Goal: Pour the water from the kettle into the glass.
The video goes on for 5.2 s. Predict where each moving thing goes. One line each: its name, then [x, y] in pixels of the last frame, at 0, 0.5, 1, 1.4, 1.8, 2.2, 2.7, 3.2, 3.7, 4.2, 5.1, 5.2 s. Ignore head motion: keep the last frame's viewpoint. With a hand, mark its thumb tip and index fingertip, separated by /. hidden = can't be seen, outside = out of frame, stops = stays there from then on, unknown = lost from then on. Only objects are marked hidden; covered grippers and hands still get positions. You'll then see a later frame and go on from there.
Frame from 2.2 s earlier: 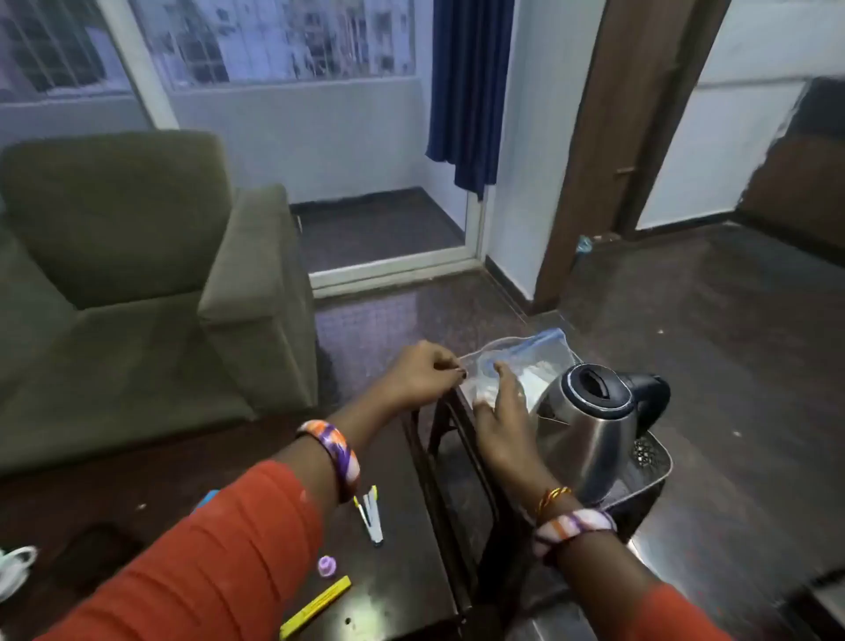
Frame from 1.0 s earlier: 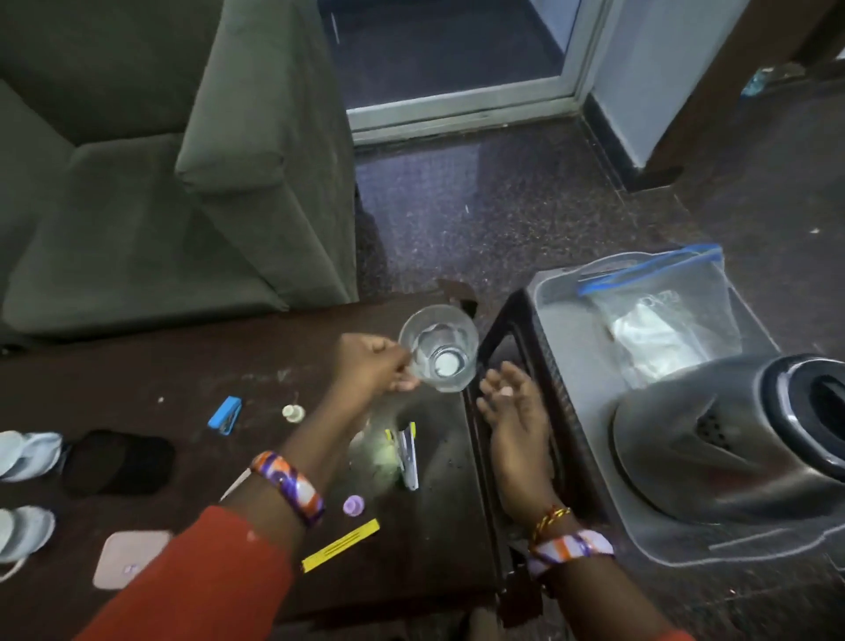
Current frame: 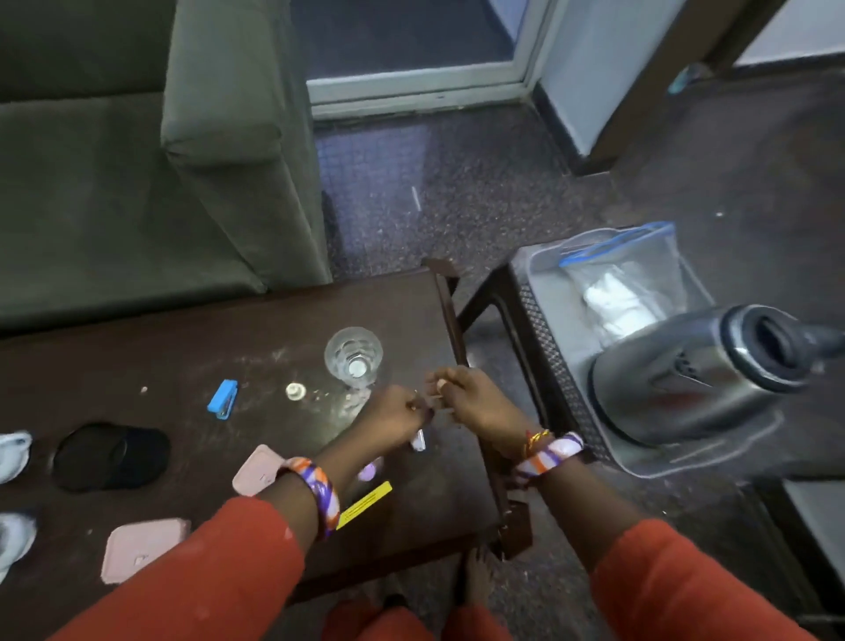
steel electric kettle: [700, 374] [700, 374] [678, 376] [659, 350] [501, 293] [439, 338] [438, 345] [434, 340] [440, 336] [447, 329] stops
left hand: [431, 412]/[424, 433] [697, 338]/[678, 344] [641, 332]/[632, 332] [528, 308]/[525, 305] [367, 366]/[311, 351] [365, 379]/[318, 340] [347, 375]/[335, 354] [346, 377]/[329, 346] stops
right hand: [441, 382]/[419, 381] [838, 369]/outside [804, 374]/[799, 349] [741, 328]/[768, 310] [545, 260]/[569, 238] [408, 311]/[422, 289] [390, 318]/[403, 296] [375, 319]/[386, 290] [378, 318]/[386, 286] [382, 310]/[390, 279] [377, 314]/[386, 282] [378, 316]/[386, 282]

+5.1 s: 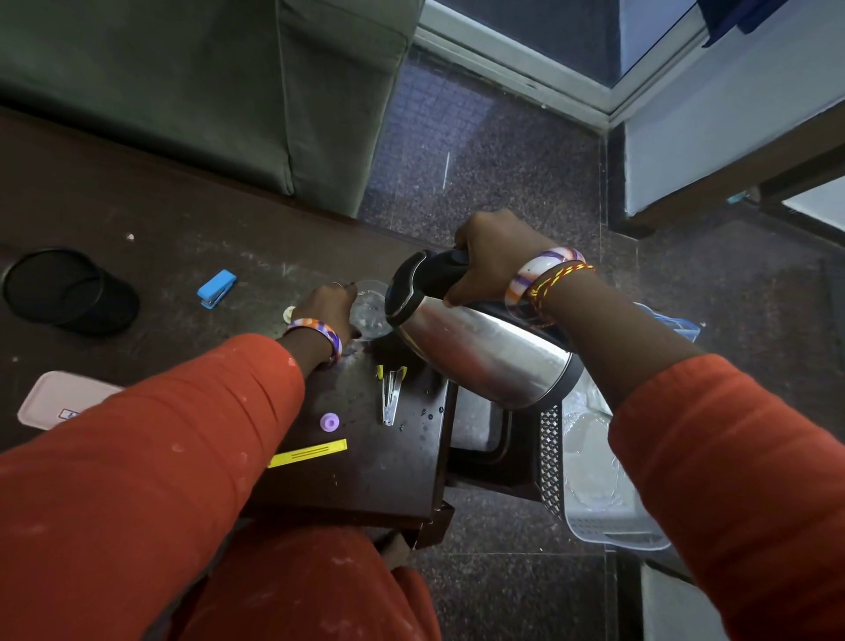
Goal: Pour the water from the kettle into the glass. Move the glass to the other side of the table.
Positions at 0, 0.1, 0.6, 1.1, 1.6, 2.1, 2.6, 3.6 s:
steel electric kettle: [479, 333] [479, 334] [475, 335] [527, 345] [652, 422] [610, 444] [621, 452] [623, 471]
left hand: [360, 334]/[351, 287] [360, 334]/[352, 288] [351, 313]/[341, 283] [447, 350]/[483, 335] [669, 451]/[687, 452] [633, 485]/[644, 490] [608, 474]/[604, 449] [346, 314]/[353, 312]
right hand: [442, 297]/[462, 269] [441, 299]/[462, 269] [478, 310]/[508, 290] [647, 398]/[682, 376] [826, 520]/[834, 491] [762, 529]/[757, 490] [769, 527]/[769, 455] [389, 326]/[381, 316]

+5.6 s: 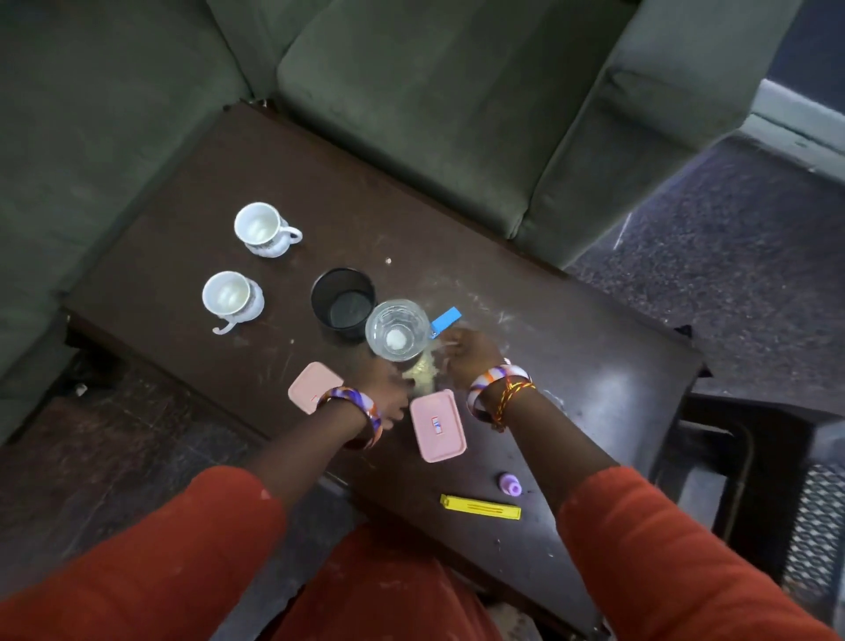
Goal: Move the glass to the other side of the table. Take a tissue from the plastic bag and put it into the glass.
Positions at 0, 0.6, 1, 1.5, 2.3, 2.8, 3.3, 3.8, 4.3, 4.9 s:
clear zip bag with blue seal: outside outside outside outside hidden hidden hidden hidden outside [40, 222]
white tissue: outside outside outside outside outside hidden hidden outside [408, 308] [349, 299]
left hand: [407, 383]/[412, 389] outside outside outside outside unknown
right hand: [450, 363]/[439, 338] outside outside outside unknown

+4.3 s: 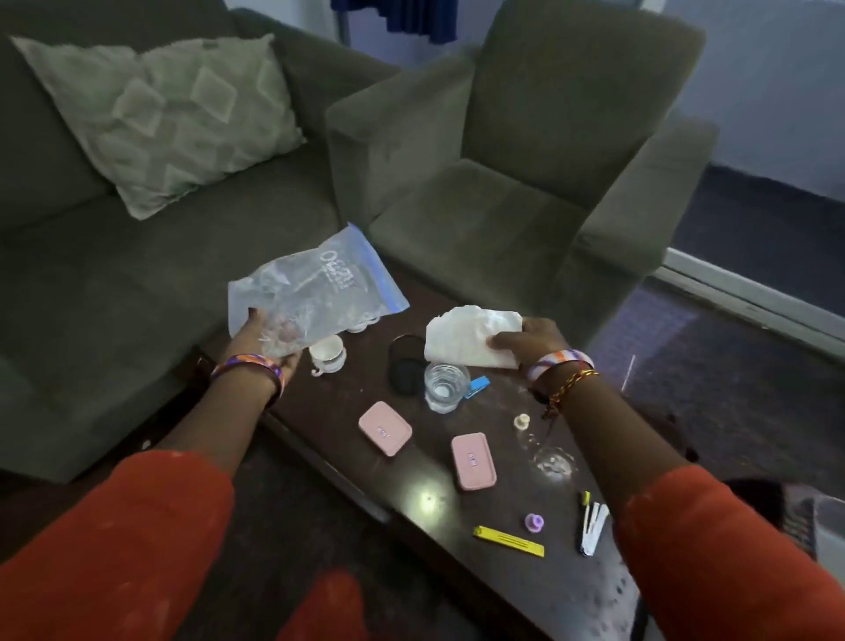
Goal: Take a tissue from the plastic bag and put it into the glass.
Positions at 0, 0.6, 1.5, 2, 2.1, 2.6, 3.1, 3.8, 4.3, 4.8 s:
clear zip bag with blue seal: [317, 292] [311, 285] [411, 219] [459, 184] [464, 166] [505, 183] [526, 246] [609, 390] [586, 425] [582, 413]
white tissue: [471, 337] [415, 356] stops
left hand: [270, 300]/[280, 309] [268, 282]/[278, 292] [354, 128]/[386, 175] [433, 156]/[437, 138] [431, 138]/[427, 119] [459, 153]/[475, 130] [479, 207]/[488, 230] [544, 325]/[536, 317] [552, 399]/[555, 393] [513, 364]/[511, 364]
right hand: [486, 343]/[494, 331] [415, 329]/[418, 339] [435, 197]/[426, 188] [467, 222]/[480, 207] [468, 250]/[491, 234] [537, 217]/[538, 196] [567, 225]/[574, 224] [602, 425]/[610, 421] [602, 451]/[597, 451] [603, 435]/[612, 444]

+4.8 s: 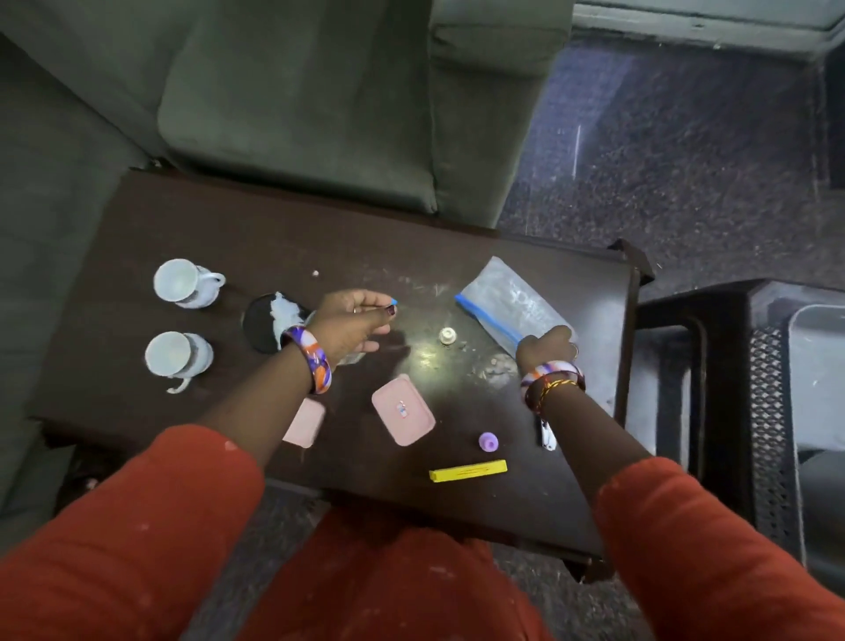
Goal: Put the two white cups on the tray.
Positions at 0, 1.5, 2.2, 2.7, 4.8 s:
white cup: [186, 284] [210, 215] outside outside outside
white cup: [178, 357] [207, 358] outside outside outside
left hand: [394, 308]/[397, 301] [214, 240]/[213, 168] outside outside [830, 416]/[801, 385]
right hand: [538, 338]/[554, 337] [171, 380]/[220, 326] outside outside outside

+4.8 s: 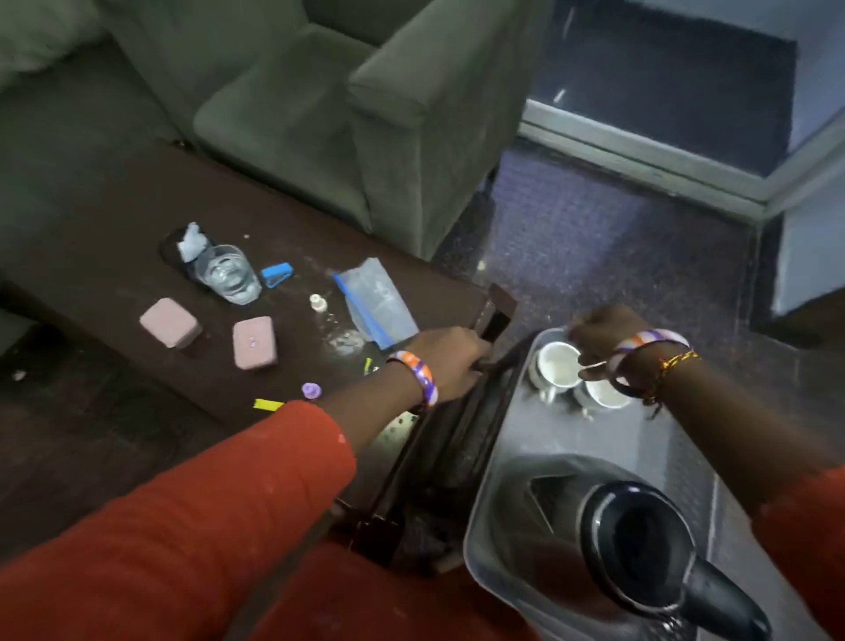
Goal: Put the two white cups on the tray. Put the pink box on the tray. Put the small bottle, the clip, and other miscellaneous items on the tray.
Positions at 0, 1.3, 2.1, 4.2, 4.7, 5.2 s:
pink lidded box: [170, 322] [162, 317] [419, 290] [699, 393] [699, 393] hidden
pink lidded box: [255, 342] [171, 328] [403, 319] [687, 426] hidden hidden
left hand: [483, 363]/[487, 349] [158, 303]/[155, 309] [397, 276]/[378, 302] [636, 432]/[643, 435] [427, 323]/[430, 323] [289, 365]/[302, 359]
right hand: [572, 339]/[569, 341] [130, 340]/[179, 299] [425, 289]/[433, 284] unknown

